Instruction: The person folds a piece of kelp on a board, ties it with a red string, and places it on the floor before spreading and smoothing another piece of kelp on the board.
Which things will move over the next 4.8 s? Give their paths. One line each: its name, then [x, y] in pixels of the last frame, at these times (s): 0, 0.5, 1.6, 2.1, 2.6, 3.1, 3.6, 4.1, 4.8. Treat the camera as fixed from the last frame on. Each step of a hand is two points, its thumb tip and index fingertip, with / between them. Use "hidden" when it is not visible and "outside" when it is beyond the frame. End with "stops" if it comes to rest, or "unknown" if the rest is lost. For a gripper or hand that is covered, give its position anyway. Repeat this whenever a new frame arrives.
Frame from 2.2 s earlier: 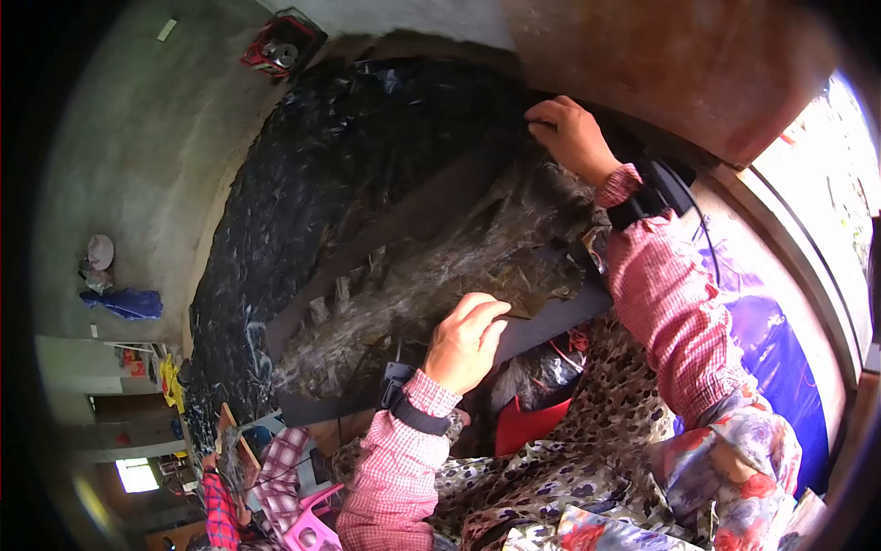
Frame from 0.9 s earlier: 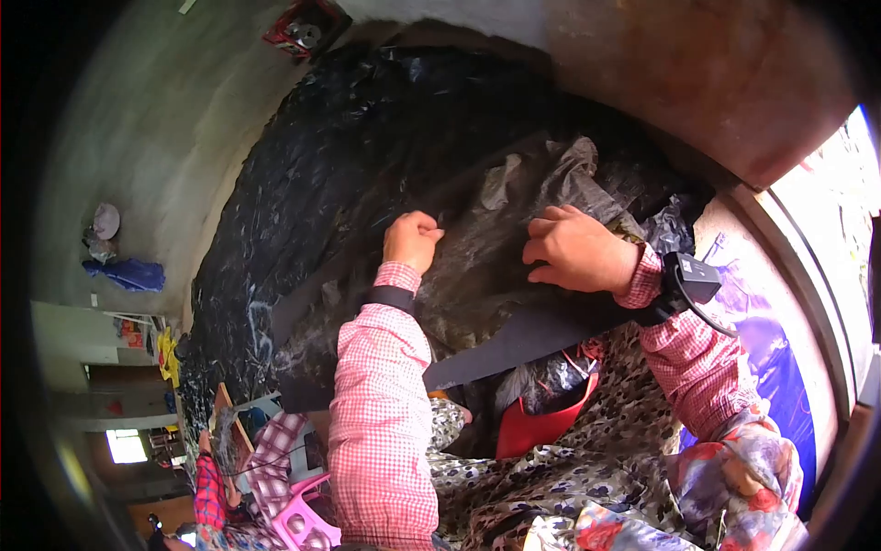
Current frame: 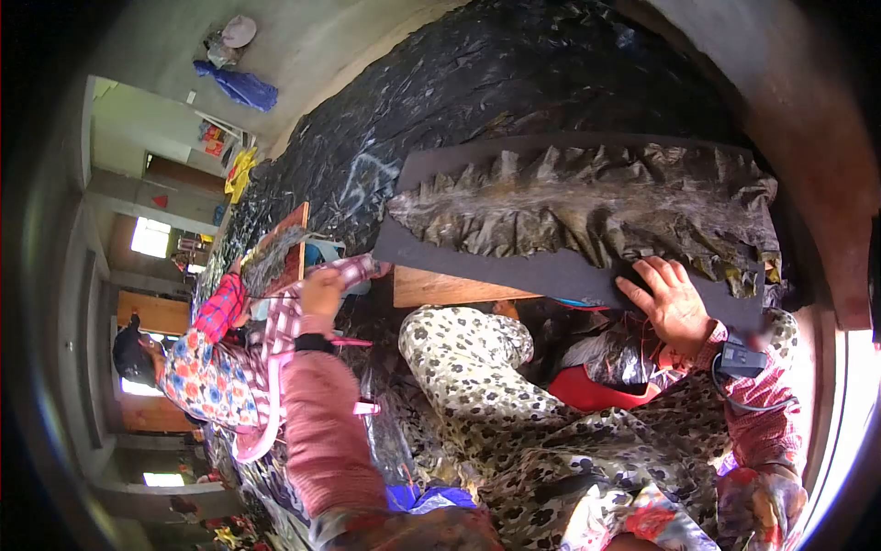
ruffled dark kelp sheet: [585, 207] [592, 201] [592, 201] [600, 193] [603, 198] [541, 216] stops
left hand: [340, 279]/[335, 275] [397, 275]/[387, 273] [559, 291]/[564, 273] [554, 295]/[560, 275] [559, 300]/[565, 281] [345, 368]/[344, 358] [422, 424]/[422, 427] [434, 427]/[435, 428] [455, 447]/[456, 449]
right hand: [648, 307]/[624, 277] [687, 291]/[659, 269] [719, 236]/[728, 237] [797, 214]/[800, 203] [792, 241]/[793, 228] [773, 217]/[773, 206] [771, 206]/[769, 191] [776, 208]/[773, 190] [653, 326]/[647, 320]

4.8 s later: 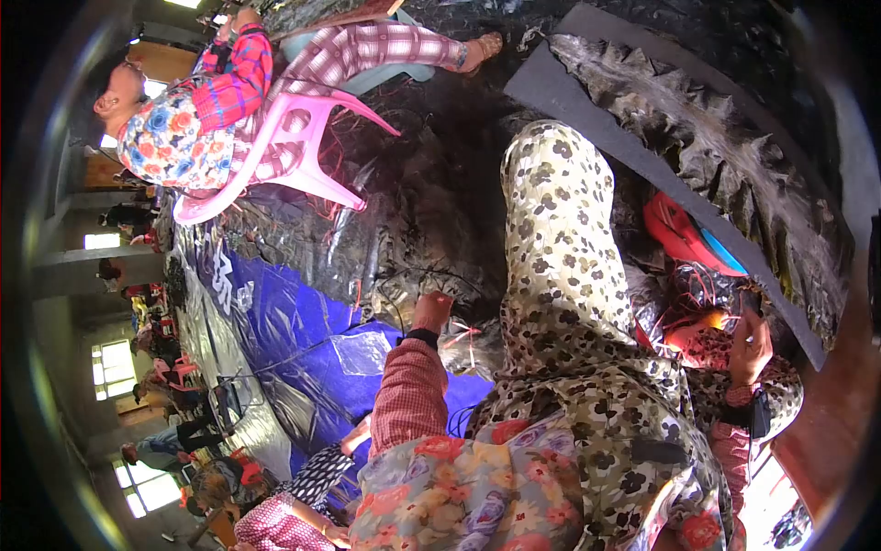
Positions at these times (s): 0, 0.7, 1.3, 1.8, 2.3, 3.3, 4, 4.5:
long olive-brown kelp sheet: hidden hidden [441, 202] [357, 148] [341, 131] [516, 143] [438, 188] [461, 179]
left hand: [449, 297]/[446, 299] [465, 218]/[466, 208] [431, 180]/[431, 172] [212, 109]/[208, 96] [148, 55]/[143, 44] [387, 46]/[403, 20] [409, 160]/[407, 153] [423, 148]/[409, 148]
right hand: [746, 320]/[747, 312] [714, 328]/[715, 323] [711, 327]/[712, 321] [708, 305]/[709, 300] [714, 309]/[714, 303] [590, 93]/[576, 95] [454, 218]/[443, 196] [444, 220]/[430, 210]

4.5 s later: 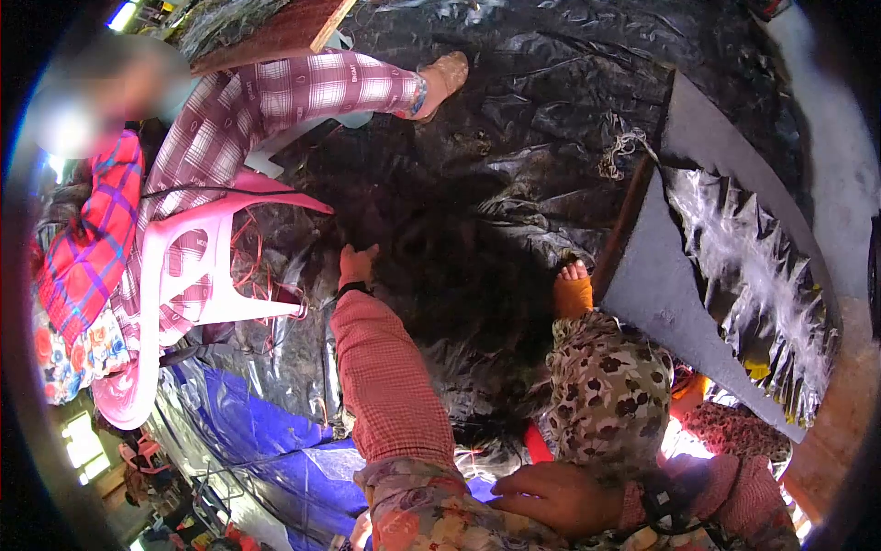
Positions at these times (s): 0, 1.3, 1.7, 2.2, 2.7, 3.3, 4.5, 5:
long olive-brown kelp sheet: [461, 344] outside hidden hidden [830, 406] [811, 369] [804, 358] [801, 354]
left hand: [373, 246]/[351, 240] [514, 451]/[465, 421] [644, 421]/[685, 377] [774, 456]/[812, 422] [787, 349]/[820, 309] [733, 311]/[752, 278] [738, 294]/[756, 254] [729, 205]/[725, 191]

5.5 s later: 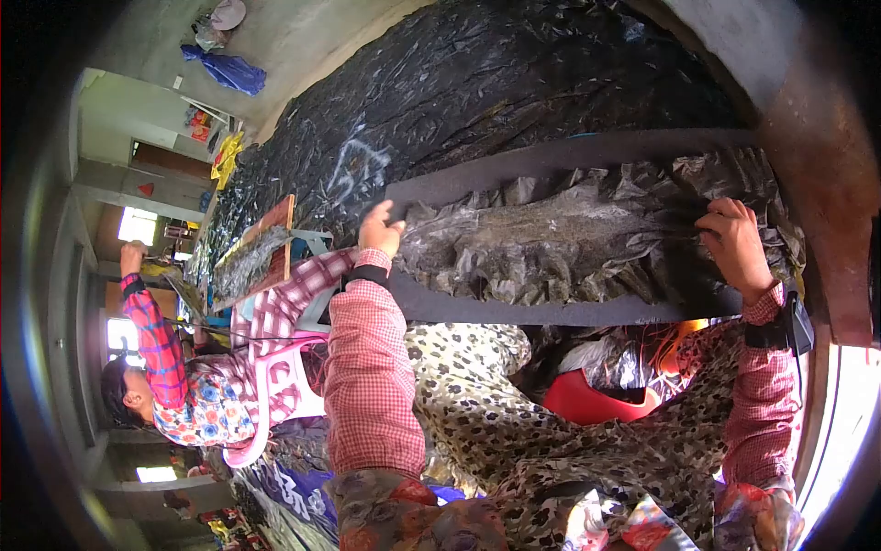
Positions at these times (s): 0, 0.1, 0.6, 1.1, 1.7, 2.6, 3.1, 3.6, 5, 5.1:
long olive-brown kelp sheet: [571, 231] [570, 234] [638, 226] [683, 241] [689, 230] [703, 238] [698, 234] [603, 233] [615, 224] [615, 230]
left hand: [398, 221]/[389, 206] [380, 219]/[369, 203] [579, 277]/[583, 259] [560, 259]/[564, 255] [660, 212]/[661, 206] [649, 192]/[651, 188] [642, 297]/[650, 279] [411, 314]/[402, 298] [416, 234]/[409, 221] [477, 227]/[475, 212]
right hand: [710, 240]/[704, 223] [714, 241]/[707, 217] [783, 245]/[785, 209] [808, 196]/[805, 185] [791, 222]/[789, 213] [815, 212]/[816, 200] [798, 218]/[798, 210] [707, 254]/[706, 236] [676, 282]/[678, 264] [675, 282]/[677, 264]

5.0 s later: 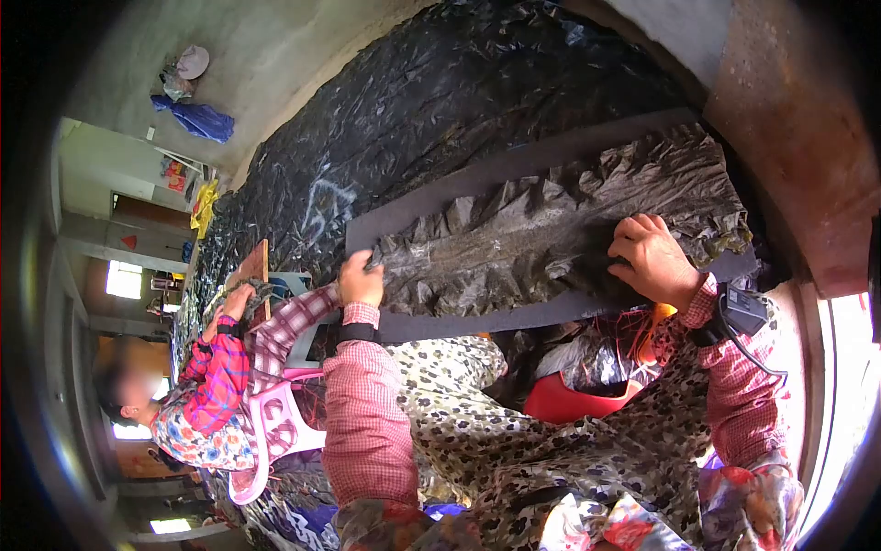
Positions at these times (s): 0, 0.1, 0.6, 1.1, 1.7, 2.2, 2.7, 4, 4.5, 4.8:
left hand: [375, 264]/[367, 253] [422, 251]/[419, 237] [458, 267]/[463, 260] [464, 258]/[457, 249] [455, 249]/[451, 239] [474, 247]/[470, 244] [476, 223]/[475, 196] [462, 256]/[463, 237] [430, 273]/[428, 273] [457, 215]/[457, 210]

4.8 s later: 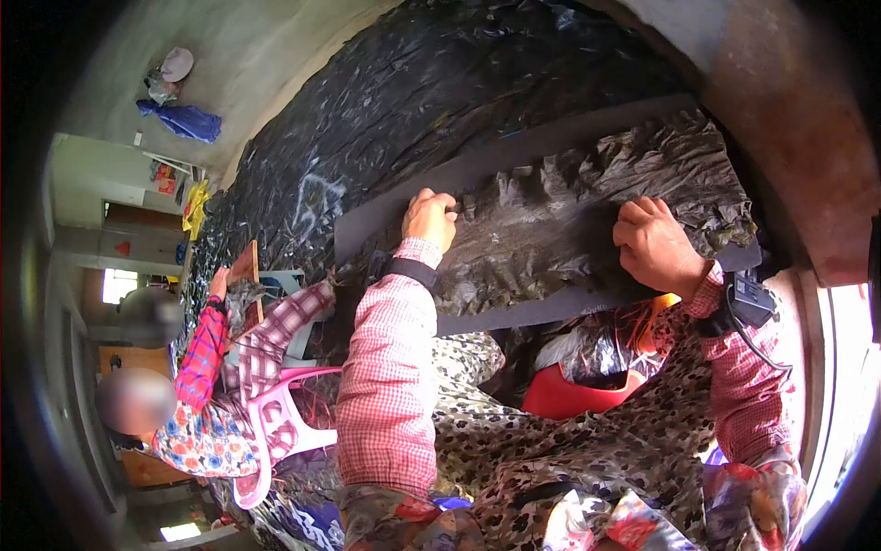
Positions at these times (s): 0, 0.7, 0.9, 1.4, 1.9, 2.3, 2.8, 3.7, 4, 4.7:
long olive-brown kelp sheet: [541, 231] [518, 231] [518, 231] [510, 239] [583, 213] [647, 210] [666, 208] [619, 214] stops
left hand: [449, 208]/[449, 203] [328, 310]/[330, 306] [362, 288]/[357, 289] [371, 280]/[360, 278] [442, 300]/[433, 272] [538, 310]/[537, 273] [550, 306]/[547, 271] [556, 309]/[552, 273] [553, 308]/[551, 272] [578, 295]/[577, 268]
right hand: [627, 251]/[627, 246] [618, 259]/[618, 243] [618, 258]/[616, 240] [619, 260]/[613, 242] [670, 247]/[676, 236] [758, 202]/[759, 184] [759, 195]/[756, 181] [645, 198]/[646, 181] [703, 216]/[699, 206] [689, 236]/[684, 228]

